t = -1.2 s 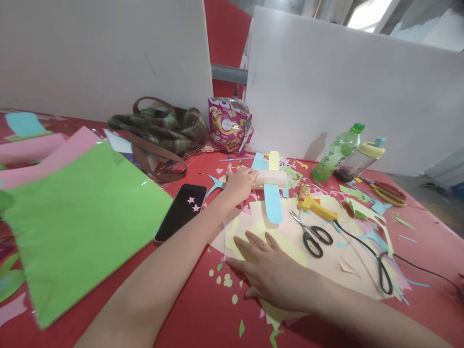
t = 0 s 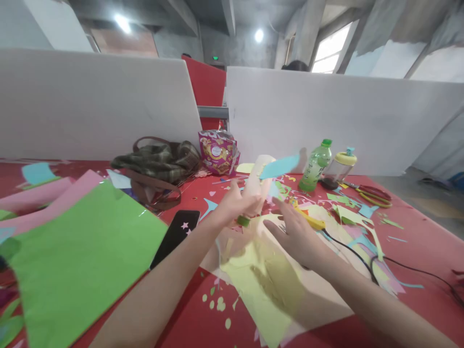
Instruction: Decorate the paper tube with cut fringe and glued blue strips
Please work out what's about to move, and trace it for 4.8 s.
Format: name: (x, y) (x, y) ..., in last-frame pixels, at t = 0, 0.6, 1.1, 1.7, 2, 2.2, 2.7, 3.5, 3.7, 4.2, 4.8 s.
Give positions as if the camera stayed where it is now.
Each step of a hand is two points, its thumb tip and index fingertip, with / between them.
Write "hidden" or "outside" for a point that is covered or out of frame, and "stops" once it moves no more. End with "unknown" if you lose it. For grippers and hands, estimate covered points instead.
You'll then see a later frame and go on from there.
paper tube airplane with blue wings: (257, 185) (275, 185) (260, 200) (252, 203) (254, 204) (253, 204) (250, 202) stops
yellow hot glue gun: (310, 219) (310, 219) (310, 219) (310, 219) (297, 214) (304, 208) (310, 193) (267, 213) stops
left hand: (262, 195)/(245, 184) (289, 243)/(287, 210) (237, 210)/(243, 180) (237, 218)/(233, 199) (240, 223)/(233, 206) (240, 222)/(234, 206) (235, 208)/(230, 201) stops
right hand: (266, 222)/(269, 201) (278, 209)/(275, 196) (280, 212)/(264, 204) (288, 203)/(287, 200) (302, 218)/(302, 212) (319, 211)/(312, 203) (316, 208)/(317, 209) (272, 229)/(275, 235) (272, 231)/(276, 238) (271, 231)/(276, 240) (272, 230)/(280, 239)

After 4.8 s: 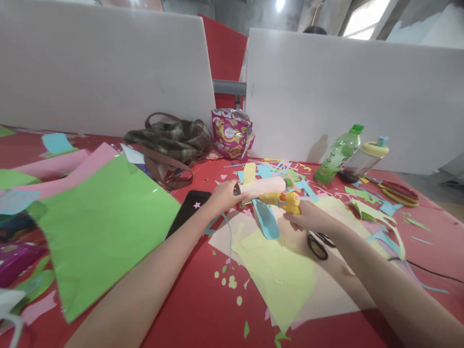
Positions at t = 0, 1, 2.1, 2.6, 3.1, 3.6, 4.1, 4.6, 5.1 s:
yellow hot glue gun: (286, 200) (297, 198) (321, 213) stops
small yellow paper dot: (216, 275) (216, 275) (216, 275) (216, 270) (216, 265) (254, 202) hidden hidden hidden
right hand: (287, 217)/(296, 228) (299, 213)/(306, 220) (236, 274)/(232, 274) (223, 273)/(217, 278) (222, 272)/(219, 278) (257, 201)/(258, 207) (257, 202)/(258, 208) (257, 204)/(259, 210) (257, 205)/(259, 212)

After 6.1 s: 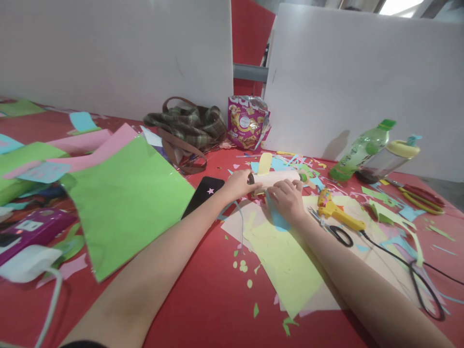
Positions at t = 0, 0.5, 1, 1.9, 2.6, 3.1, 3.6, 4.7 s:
small yellow paper dot: (235, 264) (235, 264) (235, 264) hidden hidden hidden (226, 269) (274, 192)
right hand: (272, 191)/(270, 194) (272, 188)/(271, 192) (275, 194)/(268, 192) (234, 267)/(232, 267) (239, 264)/(237, 268) (240, 265)/(241, 267) (235, 275)/(238, 281) (278, 192)/(275, 197)

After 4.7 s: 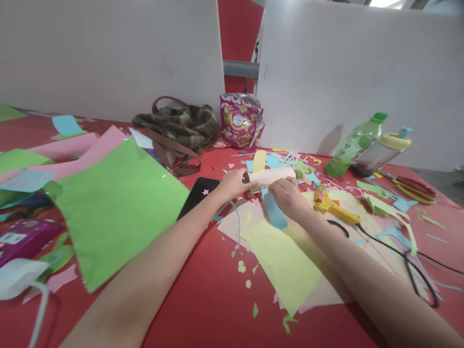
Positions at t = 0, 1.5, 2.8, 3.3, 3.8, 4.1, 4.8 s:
small yellow paper dot: (241, 263) (241, 263) (241, 263) (238, 260) (235, 256) (233, 254) (271, 192)
right hand: (274, 189)/(271, 195) (270, 191)/(269, 197) (253, 219)/(251, 221) (241, 261)/(237, 269) (244, 260)/(242, 269) (247, 260)/(249, 268) (272, 191)/(272, 197)

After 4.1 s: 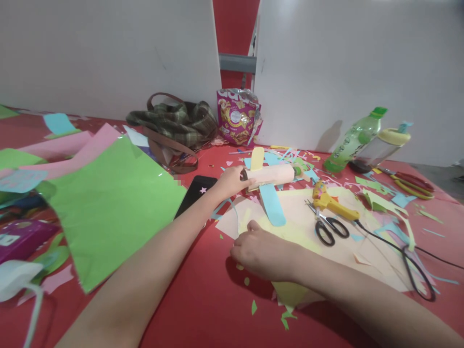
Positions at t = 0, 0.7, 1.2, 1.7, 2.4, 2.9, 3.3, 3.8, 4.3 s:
small yellow paper dot: (232, 252) (269, 189) hidden hidden hidden hidden hidden hidden hidden
right hand: (245, 258)/(247, 266) (271, 188)/(270, 194) (271, 188)/(270, 194) (270, 188)/(269, 196) (271, 187)/(270, 196) (270, 185)/(268, 191) (271, 184)/(268, 187) (272, 182)/(269, 185) (272, 187)/(267, 186)

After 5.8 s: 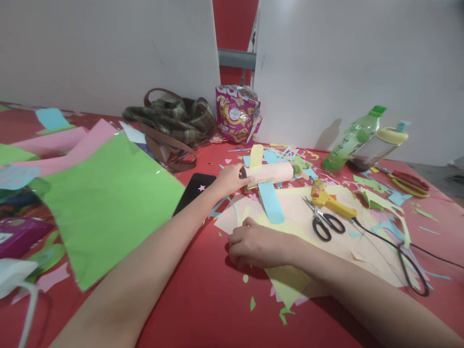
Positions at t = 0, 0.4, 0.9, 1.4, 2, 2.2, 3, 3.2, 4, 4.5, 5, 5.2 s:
small yellow paper dot: hidden (231, 252) (260, 197) hidden hidden hidden hidden hidden hidden hidden hidden hidden
small yellow paper dot: (239, 263) (239, 263) (239, 263) (239, 263) (239, 263) (239, 263) (239, 263) (239, 263) (239, 263) (230, 251) (273, 188) hidden
right hand: (241, 260)/(237, 267) (241, 259)/(242, 265) (265, 196)/(263, 203) (273, 184)/(272, 190) (273, 186)/(273, 193) (272, 185)/(272, 191) (275, 180)/(272, 183) (275, 183)/(271, 185) (238, 263)/(236, 266) (243, 259)/(244, 266) (274, 185)/(272, 192) (275, 188)/(273, 195)

